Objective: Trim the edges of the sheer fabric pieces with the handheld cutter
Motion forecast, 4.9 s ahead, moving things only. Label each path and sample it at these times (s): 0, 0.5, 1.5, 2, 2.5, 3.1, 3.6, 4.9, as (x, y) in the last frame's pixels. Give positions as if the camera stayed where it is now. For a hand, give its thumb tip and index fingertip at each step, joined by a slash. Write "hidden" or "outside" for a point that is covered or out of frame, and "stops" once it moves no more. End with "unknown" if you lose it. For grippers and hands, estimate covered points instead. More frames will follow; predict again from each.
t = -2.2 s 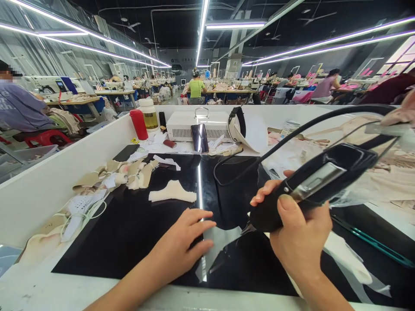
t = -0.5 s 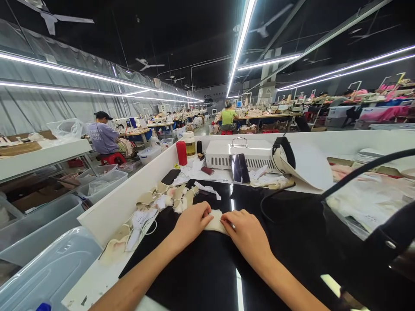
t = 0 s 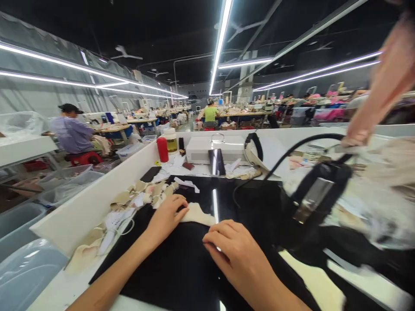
sheer fabric piece: hidden hidden hidden (338, 274) outside (256, 307) (233, 294) (231, 271)
left hand: (186, 208)/(187, 210) (233, 257)/(235, 259) outside outside outside/(311, 310) (269, 290)/(248, 290) (235, 271)/(218, 273) (213, 275)/(227, 273)
right hand: (210, 241)/(205, 247) outside (338, 288)/(333, 297) (409, 292)/(375, 290) outside outside/(271, 310) (265, 306)/outside outside

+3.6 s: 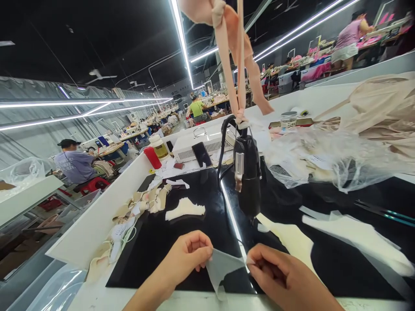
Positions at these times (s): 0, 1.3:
sheer fabric piece: (222, 266) (224, 249)
left hand: (218, 247)/(211, 253) (210, 256)/(221, 251)
right hand: (249, 268)/(255, 280) (325, 257)/(318, 260)

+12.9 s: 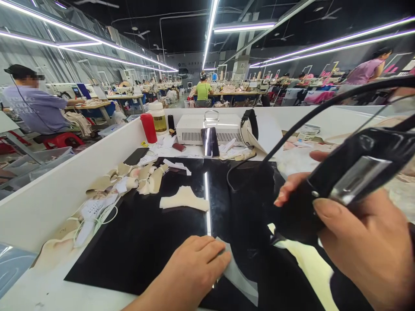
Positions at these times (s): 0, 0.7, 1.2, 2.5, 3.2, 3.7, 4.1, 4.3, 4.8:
black handheld electric cutter: (347, 181) (292, 193) (291, 193) (269, 187) (383, 241) (404, 257) (397, 264) (398, 264) (394, 261)
sheer fabric piece: (235, 273) (236, 274) (236, 274) (233, 270) (232, 268) (228, 264) (222, 252) stops
left hand: (215, 266)/(233, 256) (222, 265)/(232, 258) (223, 265)/(233, 259) (225, 265)/(230, 257) (220, 266)/(230, 260) (226, 276)/(240, 272) (244, 293)/(249, 285) (248, 302)/(249, 294) (246, 305)/(250, 297)
right hand: (303, 193)/(308, 160) (250, 200)/(268, 194) (245, 198)/(265, 191) (233, 188)/(252, 181) (309, 246)/(319, 204) (327, 269)/(320, 217) (321, 274)/(323, 226) (320, 273)/(325, 227) (323, 271)/(329, 227)

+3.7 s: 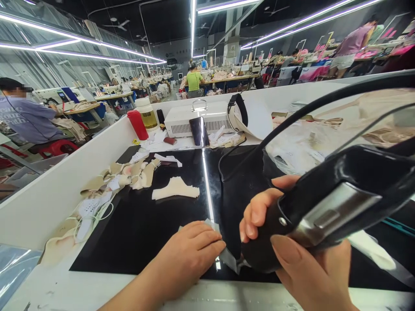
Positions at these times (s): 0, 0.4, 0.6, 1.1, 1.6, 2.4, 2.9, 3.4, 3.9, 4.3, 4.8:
black handheld electric cutter: (331, 207) (330, 215) (330, 215) (328, 213) (328, 214) (334, 232) (314, 218) (263, 200) (229, 192) (228, 192) (216, 192)
sheer fabric piece: (218, 242) (212, 232) (211, 230) (212, 233) (212, 233) (212, 233) (216, 237) (211, 237) (200, 244) (197, 246) (202, 254)
left hand: (217, 252)/(229, 247) (231, 263)/(236, 256) (234, 270)/(237, 264) (232, 273)/(237, 266) (231, 270)/(237, 265) (230, 272)/(235, 265) (201, 253)/(207, 237) (184, 250)/(187, 247) (182, 256)/(187, 251) (178, 266)/(186, 256) (182, 276)/(190, 263)
right hand: (272, 226)/(277, 186) (272, 232)/(281, 194) (271, 232)/(282, 194) (274, 230)/(286, 194) (273, 228)/(284, 195) (281, 246)/(288, 202) (268, 220)/(285, 192) (234, 201)/(250, 177) (193, 208)/(212, 180) (195, 209)/(212, 183) (179, 210)/(197, 182)

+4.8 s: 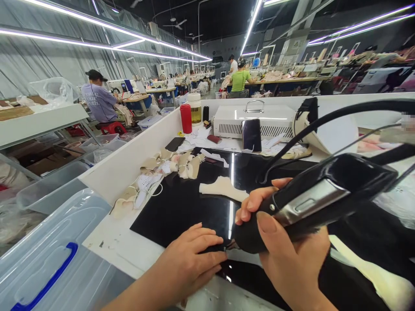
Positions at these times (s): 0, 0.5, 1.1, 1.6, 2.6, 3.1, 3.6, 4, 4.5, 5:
black handheld electric cutter: (311, 201) (313, 201) (318, 201) (352, 196) (327, 199) (331, 212) (319, 214) (382, 201) (360, 194) (359, 200)
sheer fabric piece: (243, 256) (240, 255) (238, 252) (251, 250) (249, 252) (243, 256) (236, 258) (247, 233) (247, 239) (247, 246)
left hand: (220, 267)/(228, 259) (218, 258)/(225, 253) (217, 258)/(226, 253) (236, 263)/(248, 237) (240, 285)/(257, 237) (236, 284)/(253, 240) (234, 278)/(252, 243) (219, 219)/(220, 223) (264, 270)/(260, 233) (263, 288)/(263, 234)
right hand: (256, 207)/(275, 186) (258, 207)/(276, 188) (257, 210)/(282, 189) (281, 199)/(318, 182) (274, 202)/(294, 186) (269, 215)/(288, 193) (264, 218)/(278, 196) (309, 203)/(335, 186) (293, 193)/(323, 183) (287, 200)/(316, 193)

